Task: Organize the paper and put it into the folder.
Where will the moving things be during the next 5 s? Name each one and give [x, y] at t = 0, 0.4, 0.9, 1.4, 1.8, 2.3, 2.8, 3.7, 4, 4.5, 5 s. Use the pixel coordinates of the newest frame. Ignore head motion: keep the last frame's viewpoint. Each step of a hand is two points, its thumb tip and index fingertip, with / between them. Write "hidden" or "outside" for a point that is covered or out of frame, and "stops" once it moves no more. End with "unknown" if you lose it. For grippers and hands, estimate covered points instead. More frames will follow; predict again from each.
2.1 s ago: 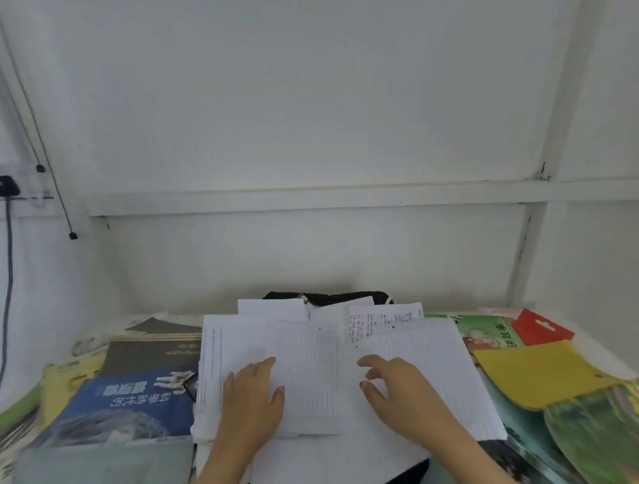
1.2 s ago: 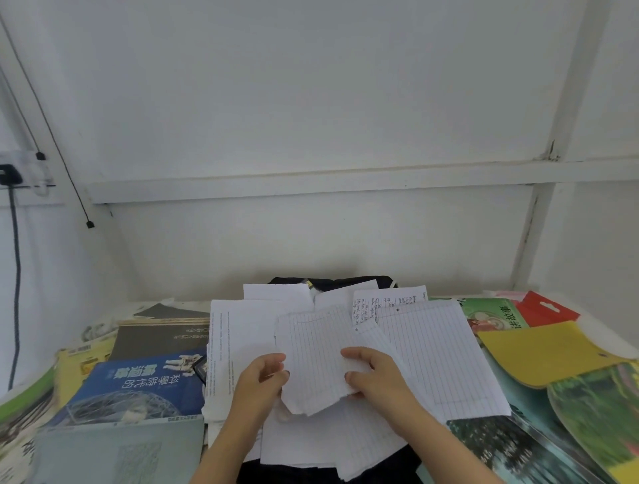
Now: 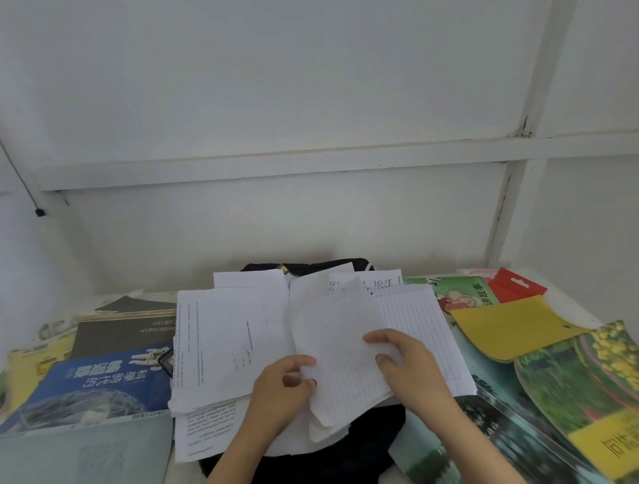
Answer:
stack of white lined papers: [342, 351] [397, 341] [401, 343] [362, 318] [353, 320] [236, 338] [220, 347] [232, 296] [240, 298] [259, 337] [263, 336]
left hand: [312, 381]/[319, 363] [355, 354]/[365, 335] [361, 351]/[367, 340] [333, 325]/[331, 305] [326, 325]/[325, 307] [209, 342]/[207, 313] [184, 359]/[190, 329] [193, 325]/[202, 295] [208, 328]/[215, 302] [232, 311]/[217, 268] [239, 366]/[242, 341]
right hand: [381, 351]/[361, 338] [429, 339]/[417, 323] [441, 335]/[425, 328] [397, 314]/[383, 298] [400, 318]/[382, 297] [284, 341]/[275, 319] [260, 338]/[255, 326] [279, 309]/[261, 299] [290, 312]/[272, 308] [281, 296]/[284, 251] [300, 347]/[284, 340]

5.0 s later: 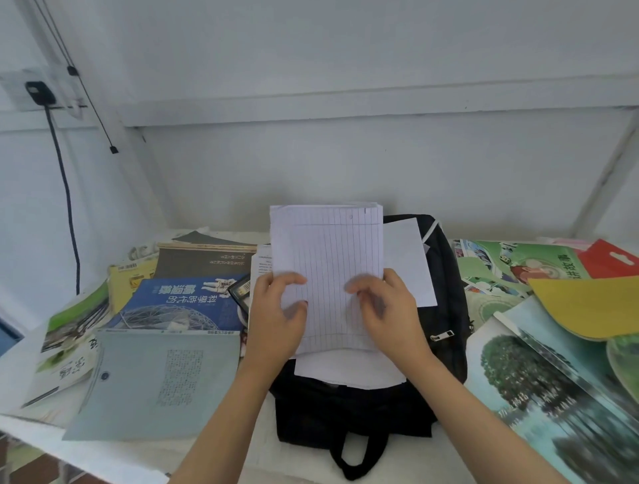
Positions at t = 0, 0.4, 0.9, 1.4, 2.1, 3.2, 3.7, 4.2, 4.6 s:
stack of white lined papers: [327, 277] [358, 304] [358, 321] [310, 287] [306, 315] [378, 280] [346, 245] [326, 261] [332, 240]
left hand: [302, 302]/[307, 279] [321, 314]/[333, 294] [323, 313]/[323, 304] [266, 293]/[269, 271] [268, 301]/[274, 286] [346, 281]/[355, 263] [311, 244]/[314, 225] [292, 251]/[299, 233] [293, 237]/[303, 205]
right hand: [363, 293]/[348, 284] [391, 298]/[379, 285] [390, 304]/[379, 292] [344, 283]/[329, 267] [339, 299]/[327, 292] [405, 269]/[401, 254] [370, 236]/[359, 219] [349, 253]/[337, 238] [345, 226]/[372, 179]

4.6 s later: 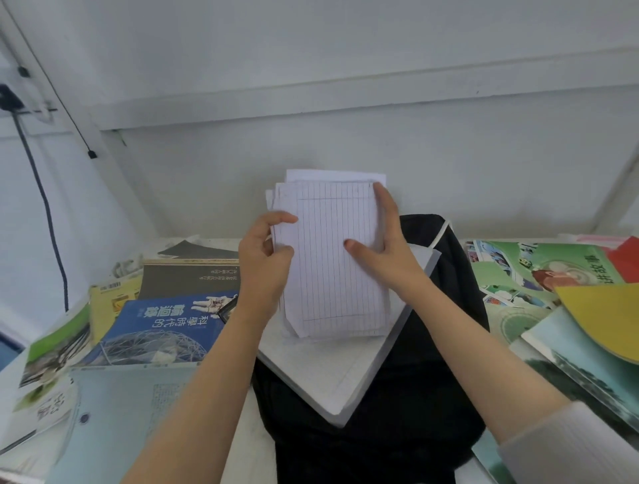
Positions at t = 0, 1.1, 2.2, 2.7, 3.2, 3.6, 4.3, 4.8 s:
stack of white lined papers: [332, 255] [326, 268] [335, 318] [389, 336] [468, 316] [476, 312] [395, 301] [317, 302]
clear-cover folder with black spine: [334, 314] [334, 314] [334, 314] [334, 314] [342, 336] [343, 343] [287, 305] [248, 285]
left hand: [286, 254]/[296, 219] [310, 276]/[250, 231] [304, 327]/[265, 272] [336, 322]/[315, 278] [371, 416]/[354, 336] [307, 351]/[338, 360] [217, 278]/[223, 257] [164, 271]/[150, 242]
right hand: [346, 238]/[374, 183] [353, 275]/[380, 224] [365, 315]/[384, 261] [424, 332]/[448, 272] [509, 317]/[552, 269] [516, 321]/[554, 272] [428, 312]/[462, 266] [341, 306]/[368, 267]

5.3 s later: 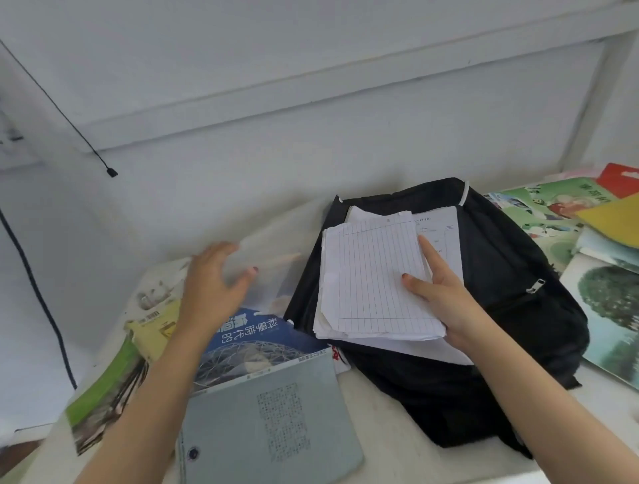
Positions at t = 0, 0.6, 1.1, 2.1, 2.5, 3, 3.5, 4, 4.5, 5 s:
stack of white lined papers: [375, 276] [375, 286] [375, 289] [378, 277] [344, 244] [299, 235] [275, 243] [263, 241] stops
clear-cover folder with black spine: [312, 274] [301, 277] [297, 275] [307, 265] [336, 277] [358, 254] [368, 248] stops
left hand: [254, 265]/[239, 240] [277, 284]/[270, 251] [268, 277]/[267, 288] [276, 284]/[266, 242] [283, 287]/[267, 236] [280, 298]/[267, 243] stops
right hand: [402, 273]/[417, 234] [398, 281]/[415, 245] [400, 285]/[417, 248] [402, 274]/[413, 240] [366, 235]/[368, 200] [318, 229]/[331, 203] [302, 245]/[305, 225] [287, 243]/[297, 219] [290, 245]/[298, 215] [295, 245]/[295, 244]

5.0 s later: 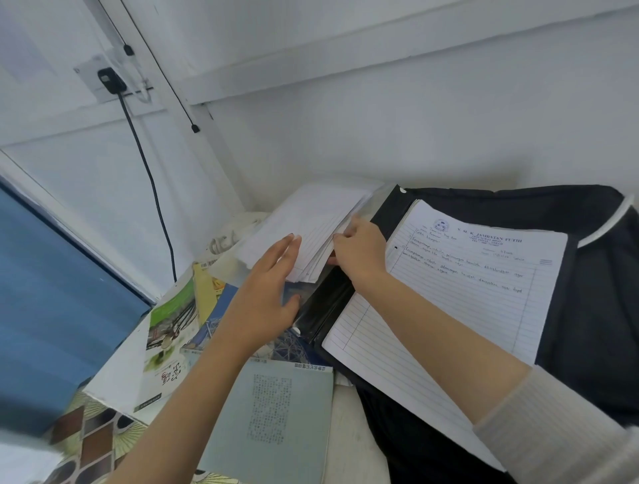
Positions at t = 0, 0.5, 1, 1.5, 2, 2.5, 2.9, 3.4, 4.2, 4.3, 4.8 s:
stack of white lined papers: [305, 226] [297, 229] [293, 240] [297, 230] [380, 278] [402, 301] [451, 323] [457, 329] [461, 322] [461, 326] [477, 348]
clear-cover folder with black spine: [369, 282] [365, 283] [361, 282] [370, 293] [414, 319] [420, 317] [436, 322] [445, 321] [441, 315] [440, 322] [450, 336]
left hand: [299, 291]/[297, 230] [298, 289]/[300, 234] [228, 275]/[209, 261] [201, 237]/[241, 231] [351, 238]/[390, 256] [362, 262]/[382, 264] [383, 279]/[401, 271] [409, 284]/[423, 263] [386, 274]/[402, 216] [377, 276]/[398, 216] [396, 280]/[416, 225]
right hand: [339, 236]/[336, 236] [341, 255]/[336, 222] [387, 218]/[377, 210] [380, 202]/[384, 193] [471, 164]/[475, 145] [498, 274]/[487, 259] [546, 284]/[546, 261] [528, 289]/[548, 264] [525, 324]/[562, 257] [527, 332]/[565, 256] [542, 358]/[624, 274]

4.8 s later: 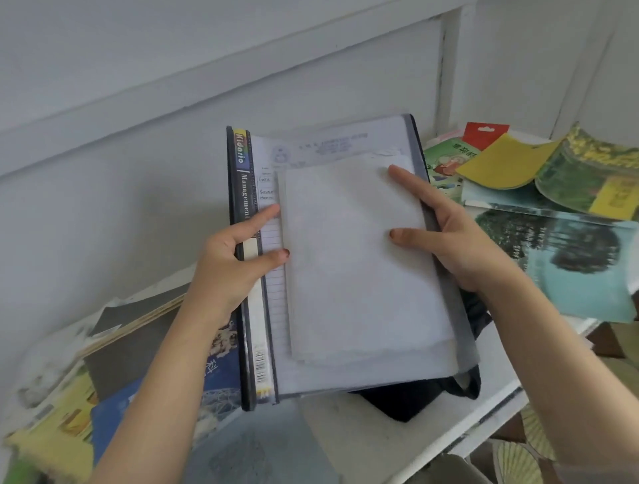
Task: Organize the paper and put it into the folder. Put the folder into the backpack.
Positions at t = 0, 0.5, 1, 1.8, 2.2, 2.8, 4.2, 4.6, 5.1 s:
stack of white lined papers: [361, 255] [385, 256] [466, 279] outside outside outside outside outside outside
clear-cover folder with black spine: [344, 261] [367, 266] [446, 283] [611, 399] [613, 470] outside outside outside outside
black backpack: [414, 394] [414, 394] [414, 394] [414, 394] [343, 302] [307, 311] [304, 285] [304, 279] [301, 284]
left hand: [289, 253]/[281, 203] [302, 227]/[295, 181] [377, 255]/[376, 200] [430, 371]/[425, 298] [393, 379]/[422, 322] [378, 371]/[404, 325] [328, 253]/[340, 207] [361, 297]/[374, 240] [335, 276]/[374, 231]
right hand: [390, 236]/[390, 171] [429, 252]/[424, 193] [506, 269]/[505, 208] outside outside outside outside/[625, 442] outside/[614, 433] outside/[607, 414]

